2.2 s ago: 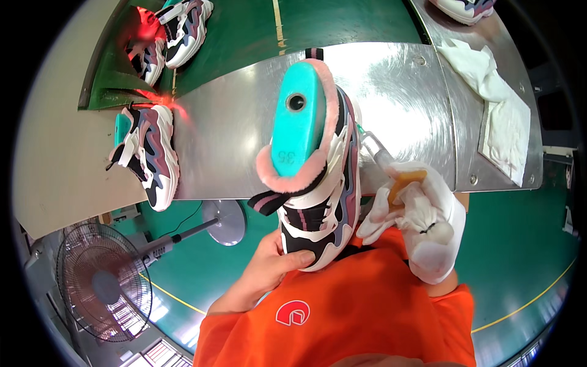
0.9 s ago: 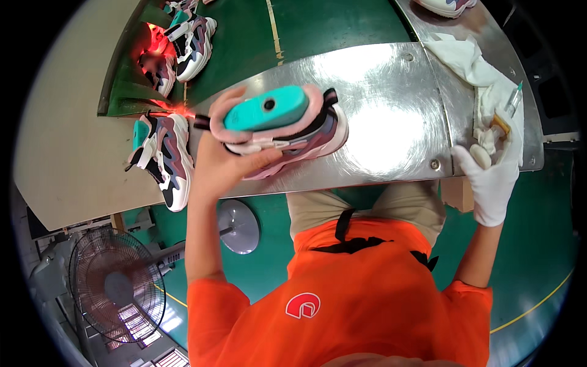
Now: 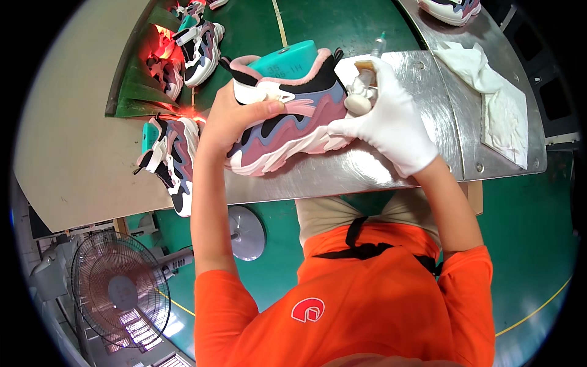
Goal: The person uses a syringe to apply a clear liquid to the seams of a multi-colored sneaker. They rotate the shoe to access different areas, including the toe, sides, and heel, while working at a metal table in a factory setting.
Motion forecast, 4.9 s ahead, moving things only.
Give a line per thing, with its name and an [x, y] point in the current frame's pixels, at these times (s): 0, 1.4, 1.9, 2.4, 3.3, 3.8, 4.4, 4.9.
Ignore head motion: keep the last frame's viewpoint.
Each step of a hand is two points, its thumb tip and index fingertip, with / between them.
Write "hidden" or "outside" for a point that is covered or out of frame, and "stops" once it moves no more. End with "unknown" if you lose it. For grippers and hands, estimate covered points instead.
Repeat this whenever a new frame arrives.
multi-colored sneaker with teal last: [284, 115] [306, 184] [302, 183] [301, 183] [302, 188] [288, 163] [318, 170] [328, 173]
clear syringe with green tip: [371, 64] [368, 100] [361, 99] [352, 98] [355, 81] [490, 115] [489, 116] [427, 169]
left hand: [279, 106]/[261, 66] [298, 202]/[290, 194] [301, 199]/[293, 181] [300, 198]/[291, 177] [299, 207]/[292, 194] [287, 197]/[249, 167] [306, 189]/[299, 166] [314, 192]/[316, 173]
right hand: [341, 130]/[354, 73] [398, 169]/[359, 138] [399, 154]/[355, 135] [394, 160]/[350, 138] [358, 179]/[344, 100] [449, 168]/[481, 121] [474, 164]/[488, 125] [511, 236]/[463, 200]

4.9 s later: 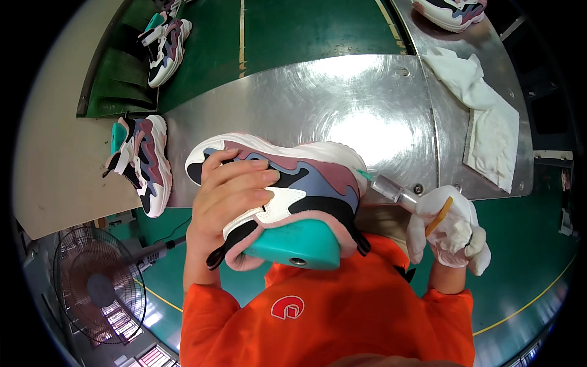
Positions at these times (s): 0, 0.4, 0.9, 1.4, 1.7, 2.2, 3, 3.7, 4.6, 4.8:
multi-colored sneaker with teal last: [284, 193] [284, 192] [285, 193] [282, 197] [278, 203] [250, 184] [223, 100] [296, 134] stops
clear syringe with green tip: [396, 194] [390, 193] [390, 198] [395, 110] [379, 120] [475, 138] [481, 135] [431, 166] [384, 149] [382, 152]
left hand: [269, 211]/[270, 194] [276, 210]/[264, 194] [269, 215]/[269, 195] [261, 219]/[270, 203] [270, 225]/[272, 213] [238, 210]/[210, 193] [197, 111]/[172, 89] [294, 142]/[265, 103] [296, 152]/[234, 104] [298, 152]/[237, 102]
right hand: [480, 275]/[432, 232] [453, 266]/[410, 204] [455, 295]/[410, 216] [396, 228]/[403, 130] [371, 221]/[380, 131] [423, 193]/[464, 151] [437, 168]/[476, 139] [463, 257]/[436, 181] [404, 261]/[388, 166] [391, 270]/[387, 172]

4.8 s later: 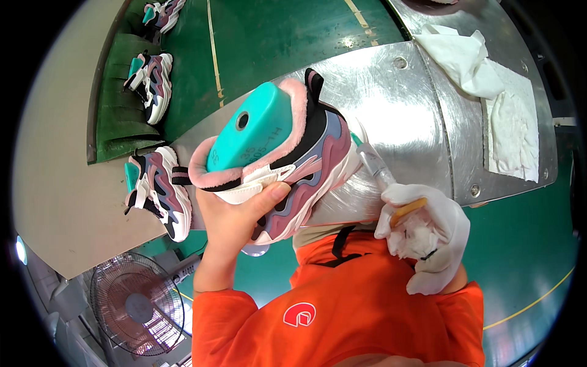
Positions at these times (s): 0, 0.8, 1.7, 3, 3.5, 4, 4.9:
multi-colored sneaker with teal last: [280, 161] [284, 158] [278, 153] [224, 34] [220, 38] stops
multi-colored sneaker with teal last: outside outside outside outside outside outside [255, 42]
clear syringe with green tip: [377, 168] [378, 191] [383, 144] [466, 80] [463, 91] [514, 113] [507, 97]
left hand: [286, 184]/[222, 138] [291, 182]/[239, 134] [272, 165]/[242, 126] [213, 13]/[197, 18] [436, 59]/[446, 46] [419, 17]/[440, 10] [269, 65]/[232, 44]
right hand: [391, 294]/[386, 189] [382, 302]/[388, 234] [355, 230]/[373, 173] [430, 124]/[457, 82] [427, 134]/[448, 95] [474, 180]/[504, 131] [467, 155]/[499, 109]

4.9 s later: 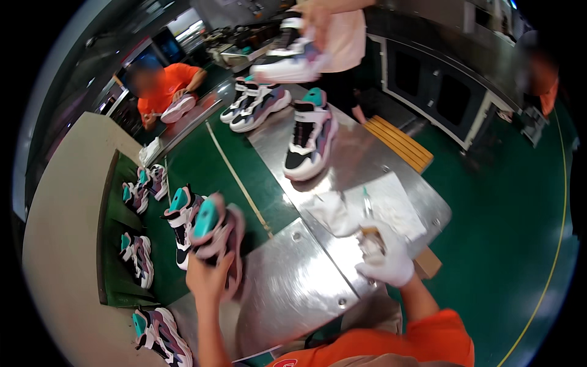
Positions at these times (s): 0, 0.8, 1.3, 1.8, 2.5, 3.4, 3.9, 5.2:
multi-colored sneaker with teal last: [218, 243] [229, 316] [245, 329] [253, 331] [260, 329] [264, 330] [263, 330] [268, 330]
clear syringe with green tip: [369, 213] [365, 252] [275, 304] [245, 314] [242, 315] [280, 303] [271, 309] [329, 295]
left hand: [229, 255]/[204, 240] [233, 316]/[218, 305] [243, 351]/[236, 343] [256, 364]/[255, 354] [258, 360]/[257, 355] [259, 356]/[253, 356] [257, 354]/[252, 354] [260, 360]/[255, 355]
right hand: [357, 265]/[365, 225] [358, 287]/[365, 254] [302, 336]/[289, 297] [259, 296]/[258, 305] [241, 316]/[262, 306] [293, 279]/[290, 291] [278, 308]/[287, 303] [405, 280]/[346, 288]

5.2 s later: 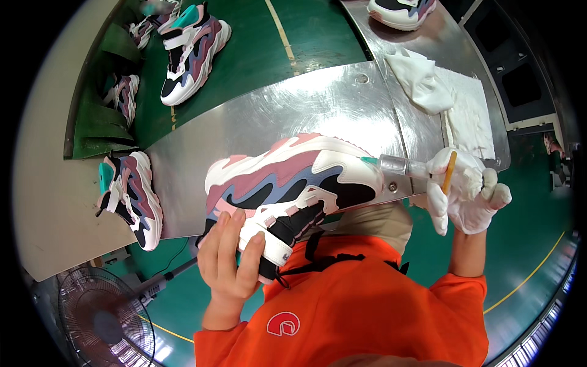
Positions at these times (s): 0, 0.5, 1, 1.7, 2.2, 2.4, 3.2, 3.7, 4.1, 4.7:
multi-colored sneaker with teal last: [286, 195] [297, 195] [297, 193] [292, 183] [296, 163] [294, 153] [296, 150] [299, 153] [271, 155] [233, 225]
clear syringe with green tip: [405, 168] [417, 175] [422, 182] [410, 186] [392, 173] [387, 171] [377, 179] [373, 178] [460, 163] [393, 181]
left hand: [261, 241]/[258, 233] [280, 240]/[264, 234] [287, 238]/[268, 233] [270, 233]/[259, 211] [260, 205]/[243, 162] [254, 195]/[239, 138] [260, 190]/[241, 130] [263, 185]/[268, 106] [361, 151]/[353, 124] [200, 165]/[204, 87]
right hand: [517, 197]/[424, 169] [504, 224]/[439, 189] [500, 246]/[448, 205] [456, 291]/[414, 194] [402, 282]/[393, 201] [392, 277]/[395, 234] [364, 270]/[369, 215] [357, 262]/[364, 208] [422, 220]/[453, 171] [509, 329]/[477, 256]

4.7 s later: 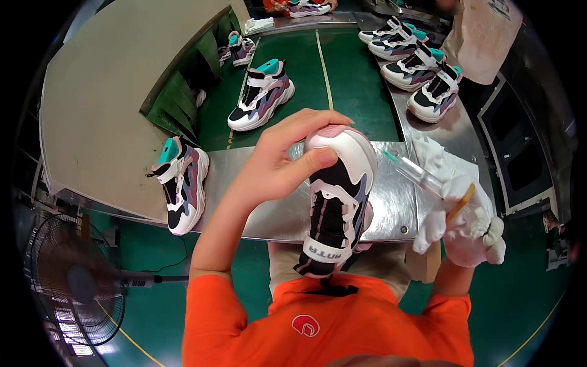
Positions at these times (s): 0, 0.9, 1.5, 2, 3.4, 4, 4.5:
multi-colored sneaker with teal last: [338, 197] [330, 192] [319, 182] [308, 187] [306, 196] [301, 200] [288, 203]
clear syringe with green tip: [422, 177] [388, 154] [358, 147] [343, 157] [370, 203] [381, 208] [380, 213]
left hand: [336, 157]/[340, 123] [327, 152]/[332, 120] [292, 134]/[296, 112] [265, 133]/[274, 122] [260, 134]/[269, 124] [252, 136]/[264, 137] [254, 159]/[250, 146]
right hand: [496, 261]/[458, 204] [459, 205]/[414, 162] [431, 212]/[378, 153] [399, 197]/[355, 166] [442, 251]/[388, 211] [445, 244]/[391, 218] [415, 249]/[388, 220]

